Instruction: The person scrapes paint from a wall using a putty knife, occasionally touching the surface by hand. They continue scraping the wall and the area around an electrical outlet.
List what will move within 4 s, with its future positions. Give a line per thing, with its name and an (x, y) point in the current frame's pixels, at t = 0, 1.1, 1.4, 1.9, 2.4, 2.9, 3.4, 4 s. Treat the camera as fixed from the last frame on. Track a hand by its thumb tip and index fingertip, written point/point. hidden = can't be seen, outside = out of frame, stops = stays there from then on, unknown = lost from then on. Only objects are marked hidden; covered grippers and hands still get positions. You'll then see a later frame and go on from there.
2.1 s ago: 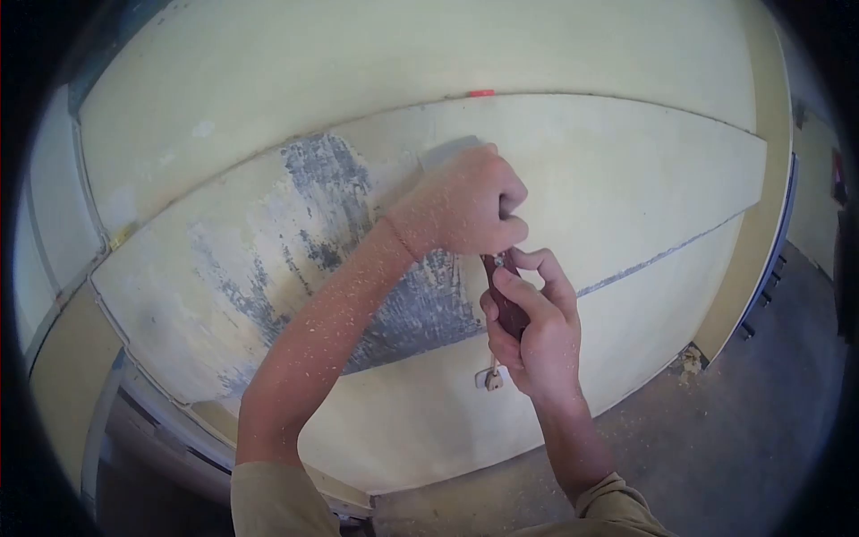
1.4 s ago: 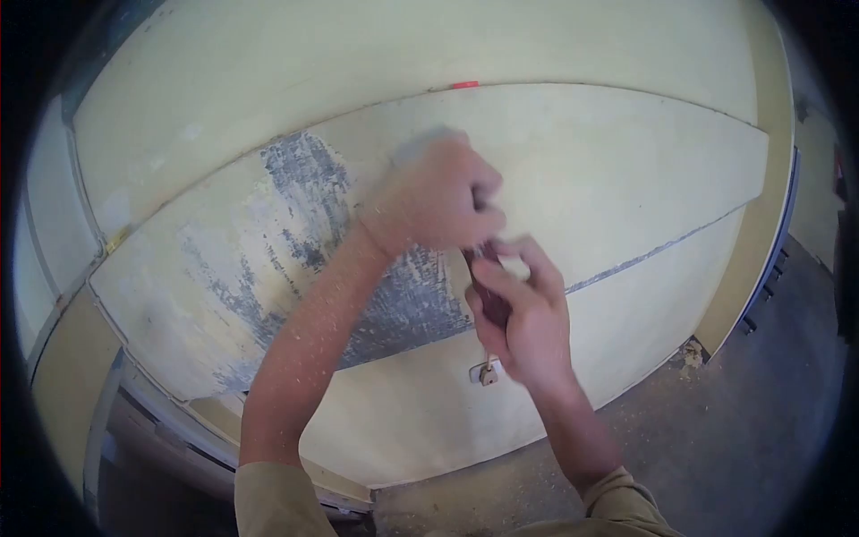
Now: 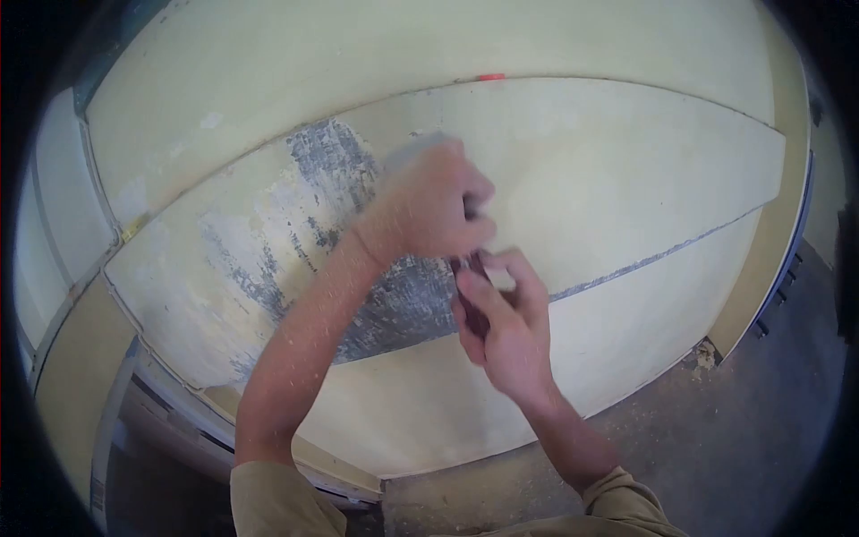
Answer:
putty knife with dark red handle: (455, 239) (588, 483) (541, 472) (459, 336) (437, 245) (447, 236) (447, 225) (460, 236)
left hand: (467, 216)/(445, 206) outside (539, 474)/(548, 467) (471, 345)/(476, 334) (446, 250)/(455, 246) (458, 283)/(453, 243) (459, 273)/(429, 220) (478, 279)/(439, 229)
right hand: (466, 268)/(471, 269) (579, 505)/(578, 498) (549, 503)/(550, 492) (509, 310)/(469, 284) (438, 177)/(458, 184) (424, 154)/(434, 181) (433, 153)/(433, 174) (442, 162)/(444, 179)

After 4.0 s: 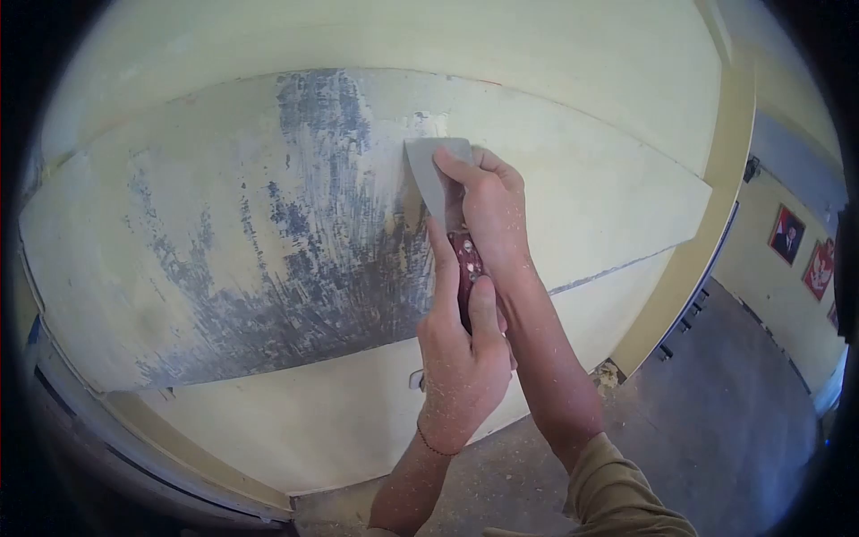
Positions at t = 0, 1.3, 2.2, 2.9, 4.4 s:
putty knife with dark red handle: (456, 232) (451, 212) (454, 206) (467, 210) (493, 151)
left hand: (479, 280)/(435, 221) (484, 260)/(440, 201) (485, 245)/(456, 194) (503, 239)/(478, 197) (546, 178)/(503, 130)
right hand: (446, 151)/(443, 170) (443, 131)/(438, 153) (454, 138)/(430, 149) (458, 133)/(436, 155) (481, 58)/(455, 92)

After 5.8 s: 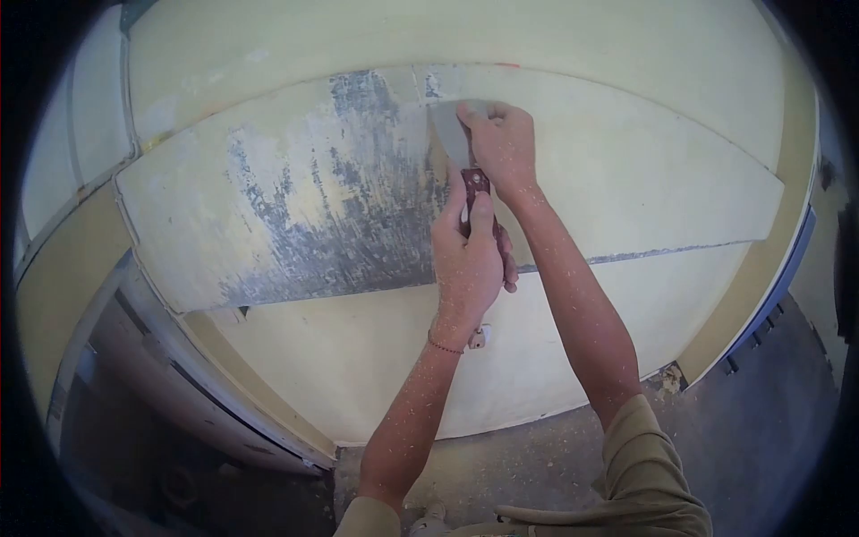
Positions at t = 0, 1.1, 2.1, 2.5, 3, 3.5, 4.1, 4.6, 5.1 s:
putty knife with dark red handle: (471, 172) (457, 162) (451, 165) (476, 153) (441, 175) (450, 146) (440, 109) (457, 171) (438, 123)
left hand: (484, 193)/(466, 164) (476, 177)/(483, 170) (465, 177)/(475, 171) (498, 168)/(507, 159) (454, 189)/(466, 174) (467, 157)/(483, 152) (447, 109)/(463, 105) (471, 185)/(476, 170) (454, 124)/(474, 120)
right hand: (460, 109)/(470, 128) (450, 101)/(472, 119) (443, 95)/(464, 115) (459, 81)/(477, 99) (434, 112)/(445, 127) (441, 75)/(453, 93) (433, 47)/(450, 65) (443, 109)/(462, 122) (423, 50)/(451, 64)

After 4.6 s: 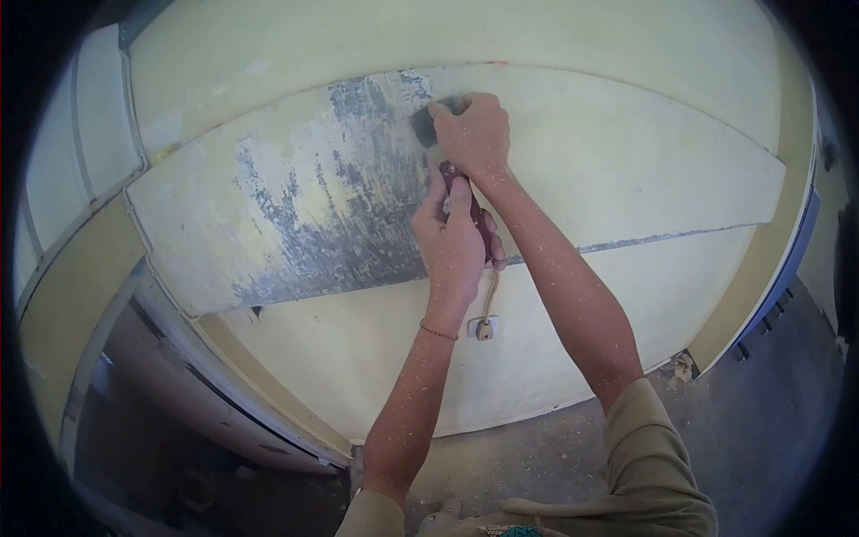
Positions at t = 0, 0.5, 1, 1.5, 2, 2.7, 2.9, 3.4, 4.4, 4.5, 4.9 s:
putty knife with dark red handle: (451, 166) (430, 123) (441, 161) (438, 146) (428, 140) (412, 106) (429, 150) (471, 219) (405, 186) (403, 180) (397, 174)
left hand: (463, 178)/(468, 164) (442, 123)/(461, 118) (455, 166)/(465, 160) (453, 159)/(467, 156) (439, 151)/(452, 140) (406, 111)/(431, 129) (422, 160)/(443, 154) (457, 162)/(459, 146) (397, 190)/(426, 164) (407, 172)/(425, 149) (425, 152)/(418, 136)
right hand: (436, 109)/(454, 120) (412, 55)/(440, 66) (430, 102)/(451, 113) (427, 89)/(455, 108) (415, 85)/(445, 95) (392, 97)/(408, 101) (409, 114)/(413, 128) (467, 223)/(450, 201) (426, 229)/(430, 207) (417, 226)/(424, 200) (400, 217)/(410, 186)

